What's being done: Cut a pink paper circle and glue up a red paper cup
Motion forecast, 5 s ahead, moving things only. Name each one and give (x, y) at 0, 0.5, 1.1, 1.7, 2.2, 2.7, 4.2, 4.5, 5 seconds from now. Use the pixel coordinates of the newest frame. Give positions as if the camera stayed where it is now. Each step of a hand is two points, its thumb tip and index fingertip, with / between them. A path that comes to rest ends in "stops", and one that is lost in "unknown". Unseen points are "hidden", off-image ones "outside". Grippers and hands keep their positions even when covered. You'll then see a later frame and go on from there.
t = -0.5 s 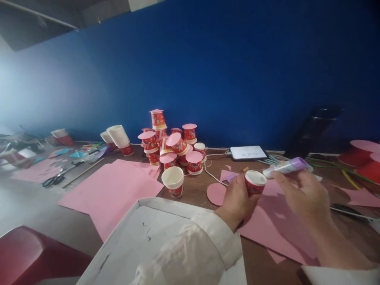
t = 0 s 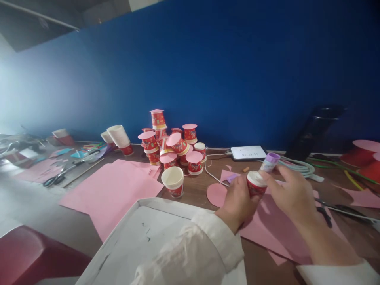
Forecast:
purple and white glue stick: (269, 164) (265, 166) (257, 166) (301, 169) (290, 169) (283, 174) (288, 170) (283, 168) (285, 169)
left hand: (261, 195)/(252, 179) (261, 195)/(252, 180) (258, 194)/(253, 181) (262, 195)/(252, 173) (266, 196)/(250, 169) (262, 194)/(253, 181) (264, 197)/(257, 180) stops
right hand: (262, 171)/(264, 170) (259, 169)/(261, 167) (252, 172)/(256, 168) (284, 169)/(290, 170) (278, 171)/(282, 169) (268, 178)/(273, 173) (277, 171)/(279, 174) (276, 170)/(274, 171) (281, 167)/(273, 171)

